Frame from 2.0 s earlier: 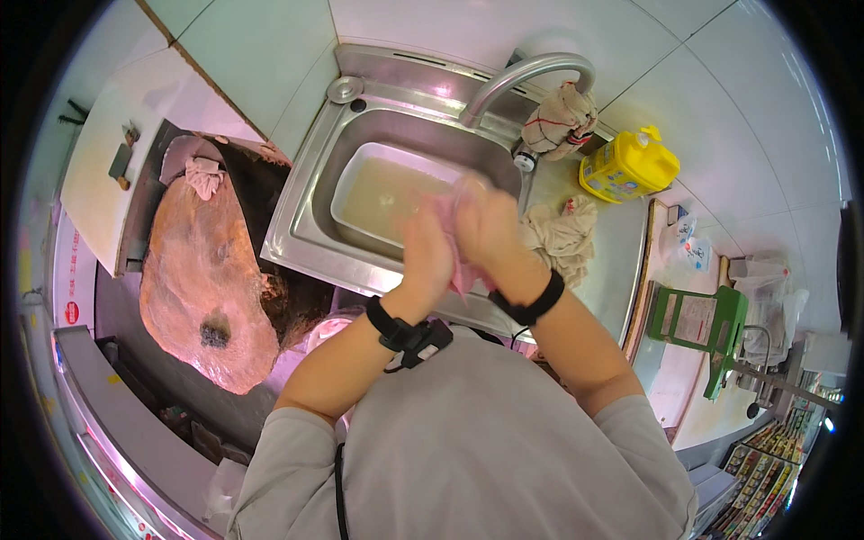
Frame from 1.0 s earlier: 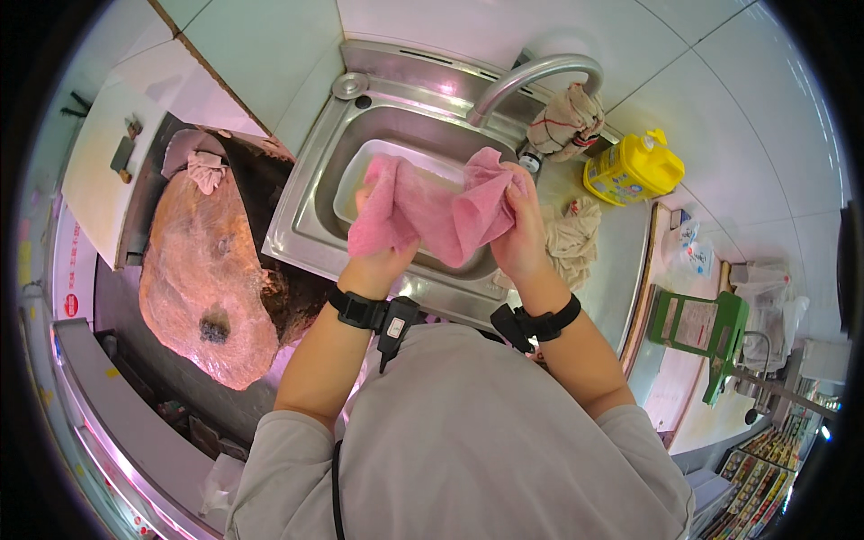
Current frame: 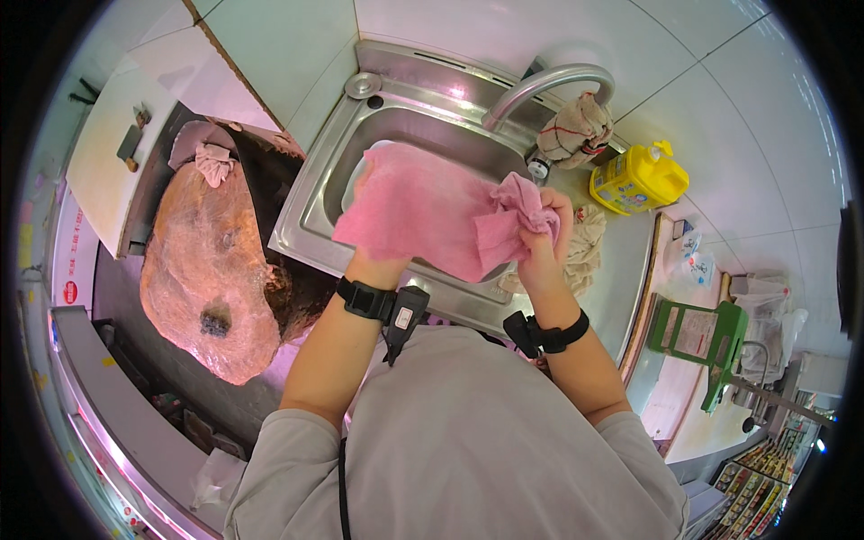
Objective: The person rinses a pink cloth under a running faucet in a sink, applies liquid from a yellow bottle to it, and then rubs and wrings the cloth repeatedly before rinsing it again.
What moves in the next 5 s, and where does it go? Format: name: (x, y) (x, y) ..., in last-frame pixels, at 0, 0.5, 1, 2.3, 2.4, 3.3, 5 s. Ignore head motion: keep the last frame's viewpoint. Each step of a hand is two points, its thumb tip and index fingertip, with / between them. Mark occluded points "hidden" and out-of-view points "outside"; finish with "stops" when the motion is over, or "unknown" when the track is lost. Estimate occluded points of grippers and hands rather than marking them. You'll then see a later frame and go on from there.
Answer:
left hand: (418, 178)/(422, 158) (408, 167)/(419, 175) (458, 197)/(467, 192) (436, 188)/(458, 200) (445, 190)/(463, 201) (452, 199)/(472, 207) (435, 193)/(458, 203)
right hand: (521, 227)/(533, 203) (479, 269)/(498, 240) (462, 249)/(471, 226) (453, 227)/(447, 228) (451, 239)/(444, 242) (463, 240)/(458, 238) (459, 208)/(458, 202)

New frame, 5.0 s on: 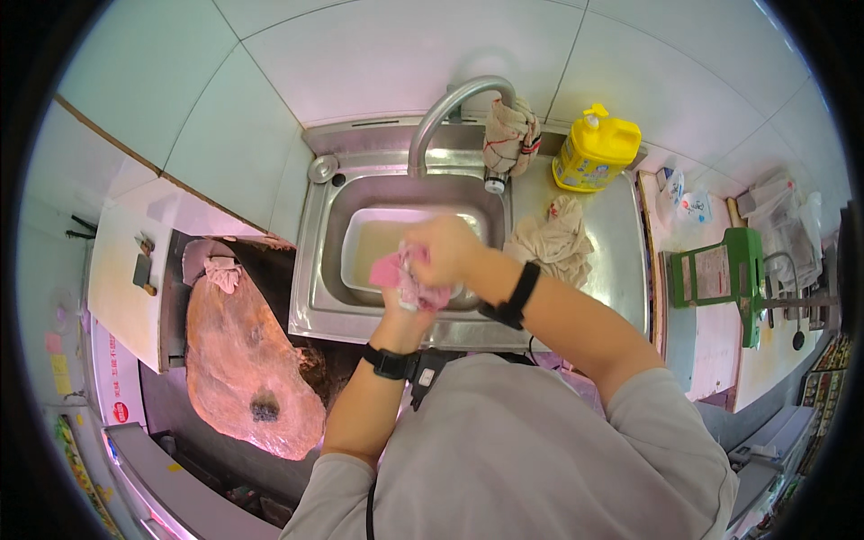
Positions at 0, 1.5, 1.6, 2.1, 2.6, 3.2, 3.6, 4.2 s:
pink cloth: (408, 274) (354, 286) (372, 285) (408, 280) (393, 256) (486, 256) (451, 239) (413, 241)
left hand: (401, 246)/(423, 248) (339, 274)/(359, 252) (354, 276)/(375, 259) (401, 259)/(421, 254) (363, 258)/(397, 251) (457, 332)/(434, 243) (428, 258)/(412, 226) (362, 261)/(382, 229)
right hand: (421, 253)/(418, 248) (390, 298)/(395, 296) (391, 262)/(402, 262) (405, 252)/(413, 246) (444, 225)/(427, 207) (501, 179)/(493, 171) (489, 187)/(492, 173) (470, 222)/(477, 207)

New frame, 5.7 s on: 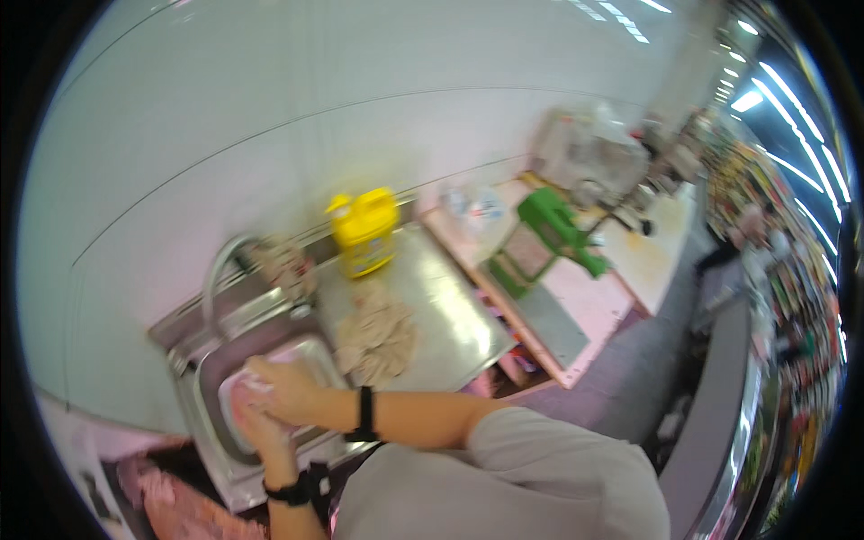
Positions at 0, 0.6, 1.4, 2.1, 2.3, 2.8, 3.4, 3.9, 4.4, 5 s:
pink cloth: (248, 393) (242, 371) (256, 379) (249, 390) (259, 389) (243, 401) (254, 399) (241, 403) (277, 401) (298, 386)
left hand: (236, 391)/(240, 375) (263, 351)/(259, 337) (244, 375)/(248, 367) (245, 383)/(254, 371) (244, 379)/(250, 369) (237, 388)/(246, 386) (238, 386)/(246, 386) (234, 390)/(244, 390) (258, 387)/(260, 385) (313, 406)/(272, 376)
right hand: (245, 389)/(258, 381) (250, 382)/(246, 370) (267, 388)/(275, 380) (249, 400)/(248, 391) (248, 380)/(249, 373) (251, 407)/(250, 396) (247, 388)/(254, 383) (249, 405)/(252, 399) (272, 379)/(276, 380) (285, 360)/(286, 366)

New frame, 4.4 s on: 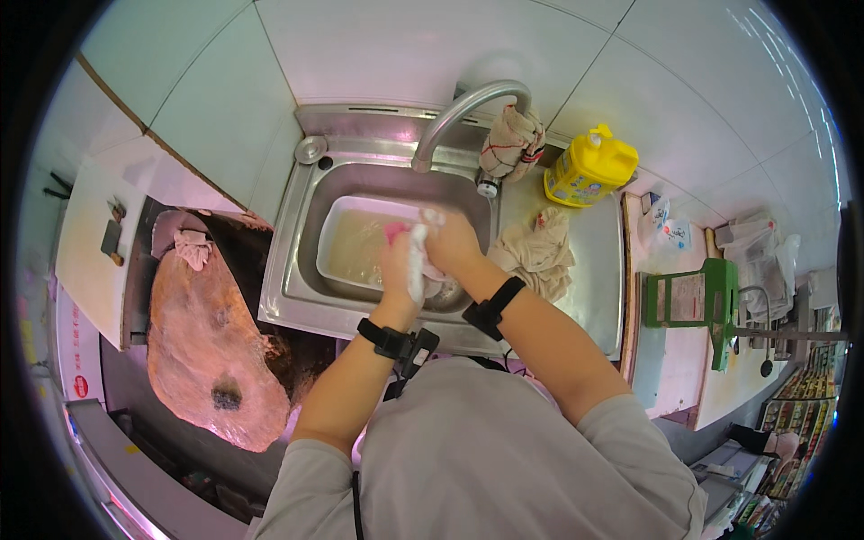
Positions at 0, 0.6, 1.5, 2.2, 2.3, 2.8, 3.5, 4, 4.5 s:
pink cloth: (414, 252) (449, 255) (467, 256) (447, 277) (452, 275) (384, 250) (342, 275) (345, 277) (353, 273)
left hand: (412, 228)/(414, 227) (446, 282)/(431, 228) (462, 270)/(462, 246) (448, 280)/(466, 240) (451, 272)/(461, 236) (380, 235)/(385, 240) (363, 278)/(354, 261) (353, 265)/(353, 259) (373, 272)/(359, 256)
right hand: (424, 229)/(424, 233) (460, 224)/(452, 229) (452, 272)/(455, 245) (440, 264)/(433, 262) (453, 266)/(443, 266) (495, 198)/(488, 207) (489, 190)/(480, 202) (487, 192)/(485, 201) (487, 191)/(489, 199)

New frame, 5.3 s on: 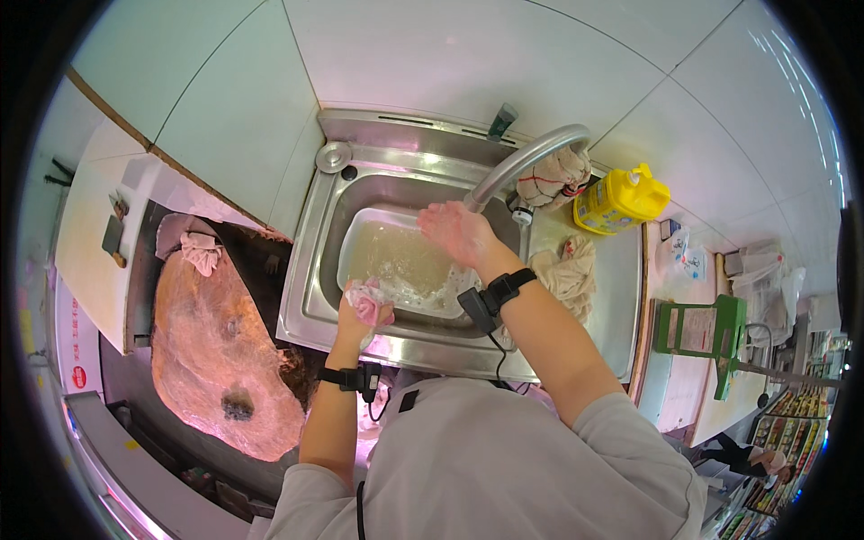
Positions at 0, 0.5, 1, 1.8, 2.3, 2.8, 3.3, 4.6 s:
pink cloth: (366, 301) (362, 305) (356, 313) (353, 310) (369, 288) (460, 244) (439, 235) (458, 229)
left hand: (393, 308)/(374, 289) (385, 308)/(366, 289) (381, 313)/(361, 296) (380, 313)/(359, 297) (393, 292)/(375, 273) (468, 241)/(465, 201) (419, 210)/(442, 210) (446, 198)/(464, 198)
right hand: (448, 203)/(435, 209) (449, 204)/(433, 213) (433, 206)/(444, 209) (476, 189)/(460, 199) (448, 200)/(439, 214) (458, 213)/(447, 210) (438, 252)/(442, 220) (456, 220)/(469, 203)

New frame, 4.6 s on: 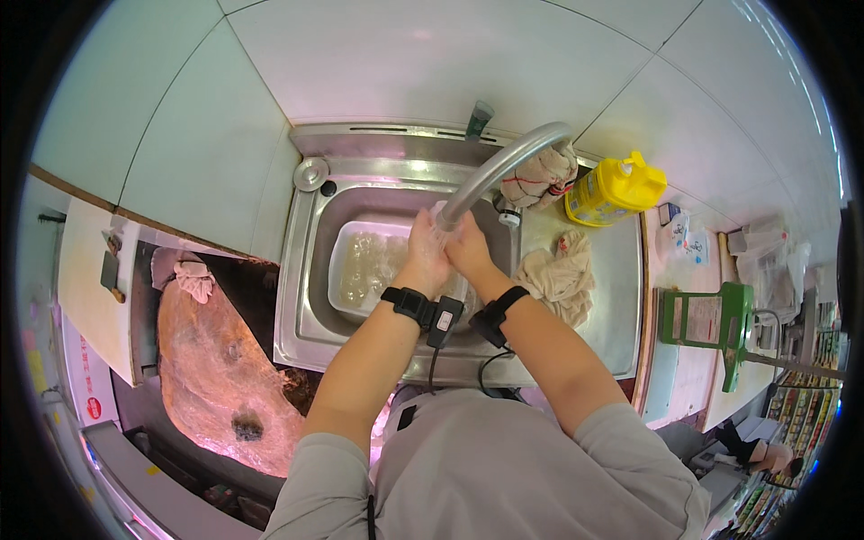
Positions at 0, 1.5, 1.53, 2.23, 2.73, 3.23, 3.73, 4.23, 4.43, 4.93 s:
pink cloth: (443, 236) (443, 231) (444, 232) (431, 242) (437, 243) (446, 248) (432, 250) (432, 257) (425, 248) (437, 236)
left hand: (426, 206)/(446, 204) (445, 246)/(435, 237) (445, 247)/(434, 238) (440, 265)/(430, 241) (444, 259)/(428, 242) (441, 255)/(434, 238) (435, 242)/(437, 229) (403, 226)/(405, 219) (384, 220)/(389, 213) (431, 223)/(430, 220)
right hand: (440, 227)/(453, 207) (447, 214)/(443, 230) (446, 214)/(443, 231) (444, 235)/(445, 230) (446, 239)/(448, 230) (451, 241)/(454, 225) (446, 235)/(435, 236) (452, 271)/(453, 261) (470, 264)/(462, 260) (454, 220)/(459, 213)

